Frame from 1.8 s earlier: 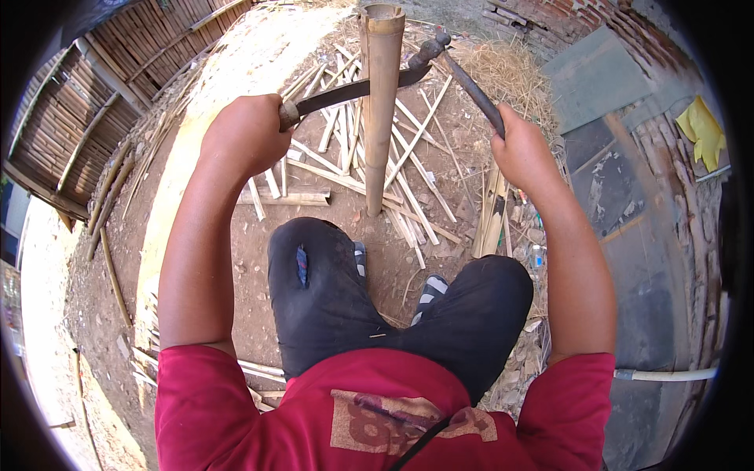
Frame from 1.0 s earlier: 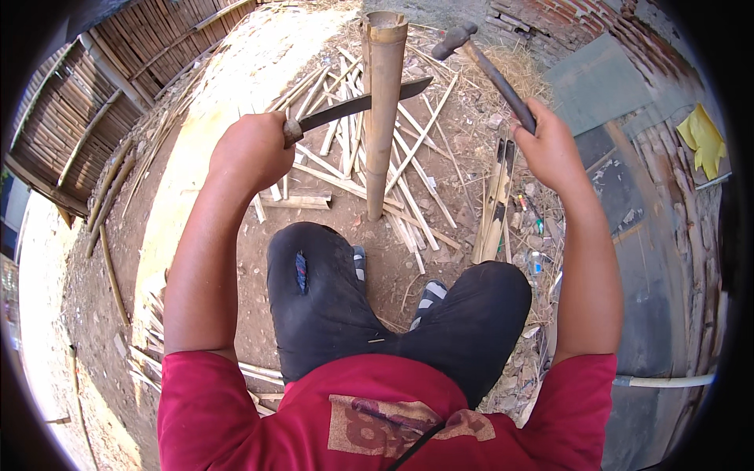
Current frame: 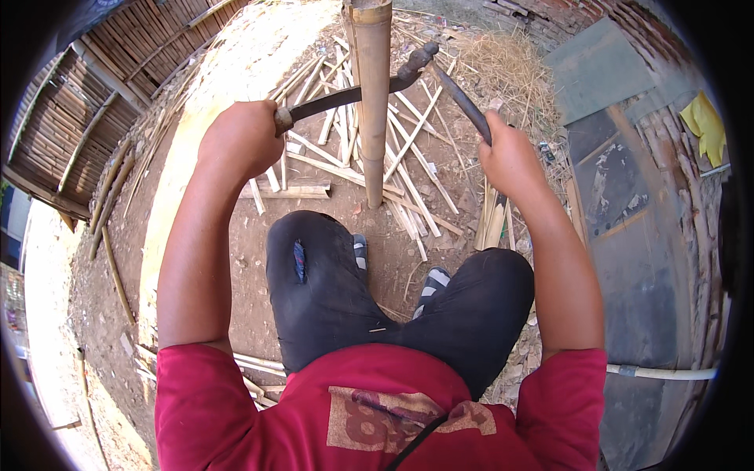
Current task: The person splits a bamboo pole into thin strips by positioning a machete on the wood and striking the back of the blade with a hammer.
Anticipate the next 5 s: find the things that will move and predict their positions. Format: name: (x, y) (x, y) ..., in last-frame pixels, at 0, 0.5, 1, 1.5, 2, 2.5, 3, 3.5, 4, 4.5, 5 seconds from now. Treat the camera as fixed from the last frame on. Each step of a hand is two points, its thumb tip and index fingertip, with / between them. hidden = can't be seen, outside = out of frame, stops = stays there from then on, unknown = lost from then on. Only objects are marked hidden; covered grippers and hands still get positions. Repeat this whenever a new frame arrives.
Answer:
machete with wooden handle: (335, 99) (350, 93) (339, 85) (339, 98) (340, 106) (347, 117) (346, 108) (350, 105) (345, 109) stops
ball-peen hammer: (454, 89) (521, 138) (528, 141) (507, 112) (483, 75) (450, 104) (493, 75) (486, 89) (480, 93) (502, 80) (457, 107)
thick bamboo pole: (372, 104) (393, 104) (378, 100) (376, 97) (372, 102) (387, 102) (381, 96) (384, 101) (382, 102) stops
left hand: (275, 131)/(265, 130) (284, 127)/(269, 114) (276, 122)/(260, 111) (282, 134)/(264, 130) (288, 148)/(274, 144) (291, 154)/(279, 149) (289, 145)/(277, 138) (292, 142)/(282, 134) (285, 145)/(278, 139) (278, 143)/(276, 138) (285, 138)/(279, 134)
right hand: (488, 134)/(494, 126) (504, 176)/(507, 177) (507, 173)/(508, 178) (502, 156)/(496, 160) (487, 129)/(490, 127) (479, 136)/(484, 136) (505, 127)/(509, 126) (491, 135)/(498, 136) (488, 134)/(491, 138) (487, 133)/(489, 134) (471, 148)/(482, 150)

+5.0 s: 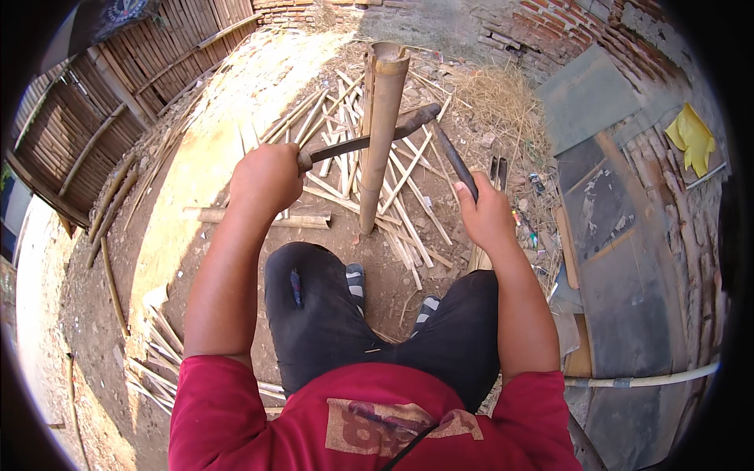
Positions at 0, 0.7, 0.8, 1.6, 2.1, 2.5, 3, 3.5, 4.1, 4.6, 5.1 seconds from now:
ball-peen hammer: (448, 146) (450, 139) (444, 160) (388, 160) (418, 126) (416, 124) (382, 159) (458, 130) (481, 112) (495, 98) (442, 158)
left hand: (295, 170)/(290, 167) (290, 177)/(283, 173) (292, 179)/(284, 172) (313, 183)/(294, 180) (303, 178)/(289, 176) (294, 179)/(290, 175) (298, 178)/(293, 176) (308, 184)/(290, 178) (306, 180)/(291, 173) stops
right hand: (460, 183)/(470, 184) (458, 177)/(465, 179) (450, 195)/(456, 198) (407, 204)/(417, 201) (425, 183)/(430, 172) (422, 181)/(432, 168) (404, 198)/(413, 190) (461, 174)/(467, 173) (486, 156)/(487, 156) (490, 145)/(491, 145) (453, 183)/(461, 182)

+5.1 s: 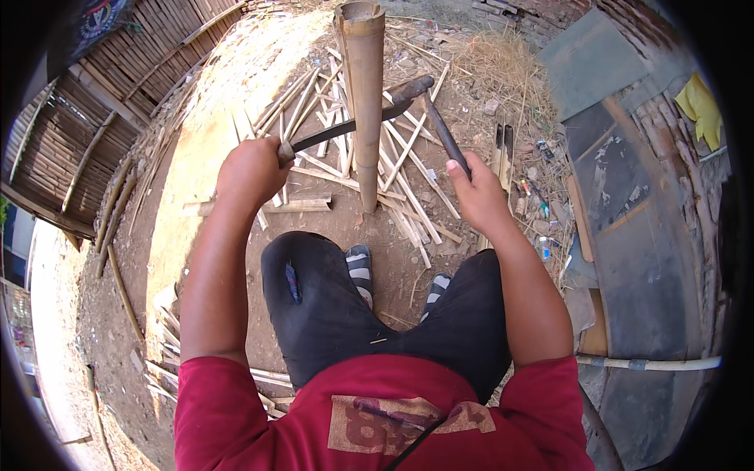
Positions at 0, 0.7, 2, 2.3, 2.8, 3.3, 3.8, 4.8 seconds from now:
machete with wooden handle: (335, 131) (332, 130) (328, 135) (330, 136) (324, 139) (317, 138) stops
ball-peen hammer: (442, 127) (462, 92) (444, 109) (428, 132) (431, 117) (460, 79) (444, 93) (448, 103)
thick bamboo pole: (366, 110) (363, 107) (357, 106) (359, 107) (351, 108) (343, 109) (349, 109) (343, 110)
left hand: (290, 163)/(274, 159) (287, 164)/(272, 160) (281, 167)/(267, 165) (285, 167)/(271, 165) (278, 167)/(265, 168) stops
right hand: (457, 155)/(466, 153) (462, 141)/(466, 139) (456, 147)/(464, 148) (445, 160)/(456, 161) (445, 156)/(449, 159) (451, 133)/(457, 137) (437, 145)/(446, 147) (447, 153)/(452, 157)

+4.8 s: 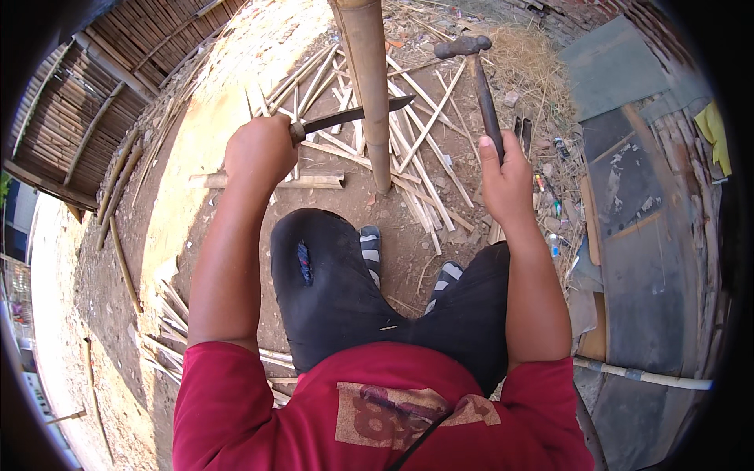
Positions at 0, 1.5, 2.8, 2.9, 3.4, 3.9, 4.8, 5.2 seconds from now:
machete with wooden handle: (343, 117) (350, 117) (361, 113) (364, 110) (358, 105) (357, 104) (366, 133) (355, 112)
ball-peen hammer: (484, 91) (403, 91) (450, 119) (466, 108) (499, 88) (461, 118) (479, 118) (492, 108)
thick bamboo pole: (372, 85) (382, 89) (401, 81) (399, 81) (391, 86) (389, 82) (409, 100) (387, 86)
left hand: (294, 143)/(282, 140) (292, 148)/(292, 146) (315, 137)/(296, 131) (313, 134)/(296, 129) (301, 129)/(293, 123) (305, 128)/(294, 123) (299, 141)/(294, 133) (295, 132)/(291, 125)
right hand: (479, 141)/(482, 146) (412, 153)/(424, 142) (467, 149)/(471, 151) (476, 144)/(479, 147) (485, 136)/(487, 139) (463, 154)/(471, 158) (486, 156)/(486, 162) (492, 156)/(492, 160)

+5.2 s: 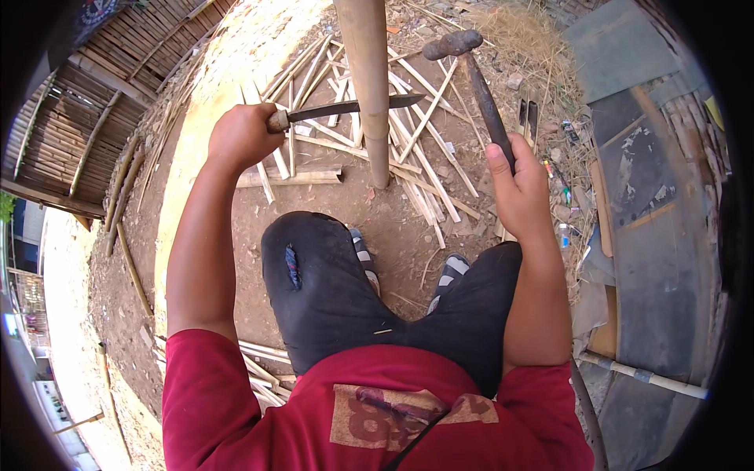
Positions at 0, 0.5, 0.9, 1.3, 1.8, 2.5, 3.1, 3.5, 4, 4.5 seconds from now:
ball-peen hammer: (483, 94) (447, 121) (440, 114) (463, 85) (468, 97) (481, 88) (473, 73) (474, 67) (436, 116) (469, 78)
thick bamboo pole: (370, 78) (368, 77) (361, 79) (359, 79) (370, 80) (368, 80) (357, 83) (361, 86) (356, 80) (354, 86)
right hand: (485, 148)/(487, 152) (458, 154)/(469, 161) (456, 147)/(466, 154) (467, 132)/(473, 142) (454, 142)/(466, 150) (461, 138)/(468, 148) (464, 123)/(471, 139) (455, 129)/(461, 137) (445, 143)/(457, 154) (465, 121)/(468, 136)

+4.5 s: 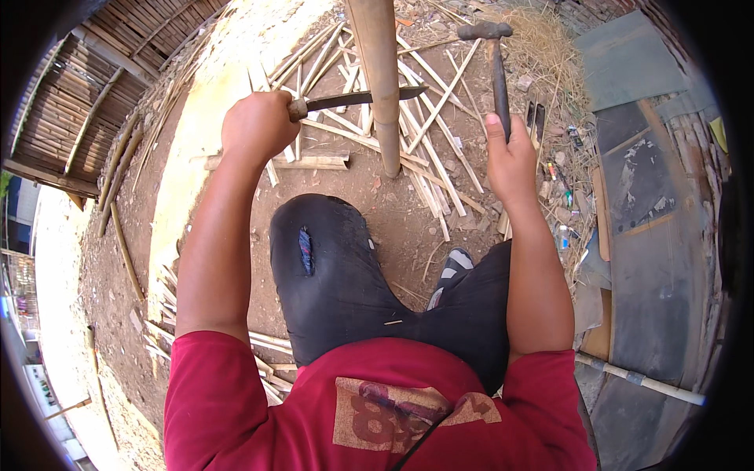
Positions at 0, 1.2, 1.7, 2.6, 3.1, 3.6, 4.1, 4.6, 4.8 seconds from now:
ball-peen hammer: (498, 74) (390, 113) (375, 99) (386, 115) (403, 89) (415, 81) (385, 113) (415, 75) (389, 134)
thick bamboo pole: (381, 68) (391, 60) (374, 64) (387, 62) (382, 70) (395, 68) (398, 64) (391, 71) (382, 64)
left hand: (290, 113)/(285, 112) (289, 121)/(286, 115) (288, 123)/(280, 119) (298, 118)/(290, 117) (297, 124)/(289, 122) (302, 126)/(298, 125) (308, 132)/(297, 131) stops
right hand: (491, 114)/(491, 130) (409, 153)/(419, 153) (393, 152)/(404, 152) (398, 155)/(412, 153) (407, 151)/(419, 142) (417, 146)/(430, 144) (406, 153)/(416, 153) (411, 145)/(424, 140) (408, 178)/(421, 176)

